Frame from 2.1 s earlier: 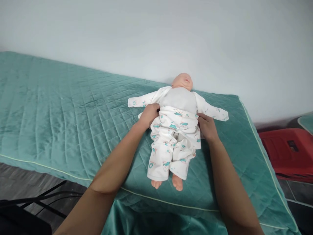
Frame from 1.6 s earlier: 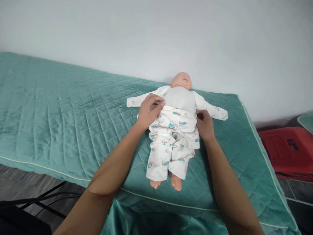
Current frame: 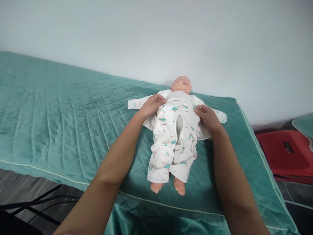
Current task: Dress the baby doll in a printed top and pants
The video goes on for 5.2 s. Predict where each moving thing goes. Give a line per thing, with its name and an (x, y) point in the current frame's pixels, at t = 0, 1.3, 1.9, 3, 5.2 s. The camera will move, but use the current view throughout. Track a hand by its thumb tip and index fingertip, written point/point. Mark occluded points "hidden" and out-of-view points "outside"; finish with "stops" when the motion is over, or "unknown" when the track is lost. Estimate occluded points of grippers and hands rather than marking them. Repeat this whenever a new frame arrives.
left hand: (167, 101)/(164, 102) (159, 115)/(164, 112) (165, 107)/(167, 108) (169, 112)/(170, 108) unknown
right hand: (194, 110)/(196, 111) (190, 118)/(187, 114) (191, 119)/(190, 114) (191, 116)/(190, 109) (187, 116)/(187, 112)

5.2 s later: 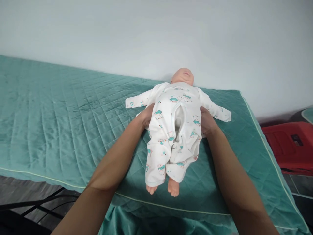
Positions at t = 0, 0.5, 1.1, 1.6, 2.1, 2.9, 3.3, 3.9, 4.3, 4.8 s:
right hand: (187, 113)/(187, 109) (187, 110)/(187, 109) (191, 113)/(193, 112) (198, 103)/(198, 104) (186, 98)/(190, 96) (184, 88)/(188, 93) (188, 92)/(185, 91) (195, 136)/(195, 124) (178, 177)/(183, 172) (164, 175)/(161, 174)

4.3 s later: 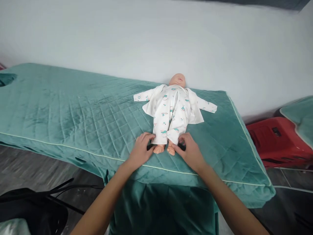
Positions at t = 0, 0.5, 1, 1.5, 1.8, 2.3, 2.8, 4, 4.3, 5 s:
white printed baby pants: (171, 116) (172, 114) (173, 118) (173, 115) (175, 116) (173, 124) (172, 122) (175, 119) (175, 121) (172, 116)
left hand: (154, 145)/(156, 140) (159, 143)/(159, 144) (162, 147)/(166, 147) (169, 139)/(172, 135) (173, 140)/(176, 138) (174, 159)/(177, 158) (161, 153)/(160, 150) (167, 123)/(169, 115) (163, 120)/(163, 119) (159, 96)/(162, 94)
right hand: (174, 145)/(178, 142) (164, 143)/(162, 143) (177, 147)/(177, 145) (181, 147)/(179, 146) (186, 151)/(186, 150) (191, 164)/(189, 163) (194, 147)/(186, 141) (181, 124)/(178, 116) (182, 129)/(180, 128) (194, 100)/(192, 99)

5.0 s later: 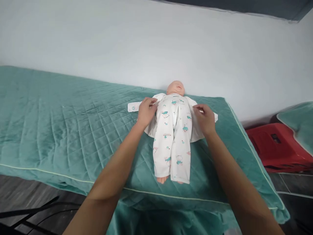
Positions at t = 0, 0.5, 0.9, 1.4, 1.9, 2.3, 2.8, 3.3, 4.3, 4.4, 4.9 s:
white printed baby top: (158, 100) (151, 120) (153, 119) (156, 100) (159, 114) (170, 108) (173, 110) (174, 107) (173, 115) stops
left hand: (155, 106)/(159, 104) (163, 101)/(161, 103) (161, 99)/(161, 100) (156, 102)/(153, 101) (168, 101)/(168, 102) (173, 103)/(169, 107) (169, 116)/(163, 120) (179, 112)/(172, 116) (172, 97)/(173, 97) stops
right hand: (194, 110)/(193, 109) (186, 106)/(186, 108) (186, 106)/(187, 107) (190, 104)/(193, 106) (194, 111)/(201, 115) (185, 108)/(186, 113) (177, 111)/(186, 114) (182, 105)/(187, 111) (175, 98)/(180, 101) (177, 99)/(180, 101) (178, 97)/(178, 98)

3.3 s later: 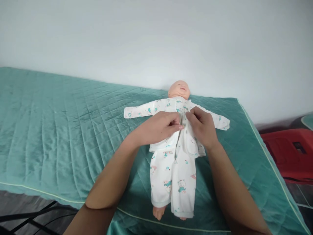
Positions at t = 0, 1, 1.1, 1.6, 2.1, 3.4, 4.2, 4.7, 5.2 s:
white printed baby top: (177, 117) (174, 127) (173, 126) (173, 121) (174, 122) (173, 122) (174, 122) (175, 122) (176, 131)
left hand: (183, 125)/(175, 130) (175, 101)/(177, 102) (176, 98)/(177, 99) (175, 99)/(178, 100) (175, 101)/(178, 100) (175, 103)/(182, 102) (171, 101)/(179, 100) (170, 103)/(177, 104) (171, 108)/(177, 109)
right hand: (187, 114)/(193, 122) (179, 103)/(185, 107) (181, 104)/(185, 107) (182, 101)/(183, 103) (179, 101)/(177, 100) (184, 104)/(180, 104) (183, 105)/(178, 102) (185, 105)/(182, 102) (178, 118)/(184, 120)

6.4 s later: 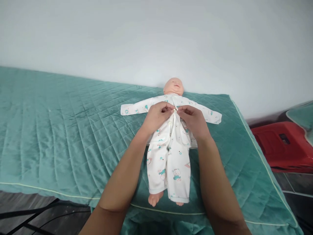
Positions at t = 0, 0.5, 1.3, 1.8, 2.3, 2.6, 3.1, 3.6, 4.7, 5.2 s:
left hand: (174, 111)/(175, 110) (172, 109)/(171, 109) (174, 110)/(172, 110) (174, 111)/(171, 110) (174, 112)/(169, 110) (170, 113)/(169, 112) (170, 127)/(169, 126) (174, 122)/(171, 122) (173, 124)/(170, 124) (173, 127)/(170, 125)
right hand: (178, 111)/(177, 112) (174, 112)/(171, 108) (172, 114)/(173, 112) (171, 116)/(173, 111) (171, 117)/(173, 109) (172, 117)/(173, 111) (173, 126)/(181, 134) (173, 117)/(178, 129) (173, 116)/(173, 126) (175, 115)/(173, 122)

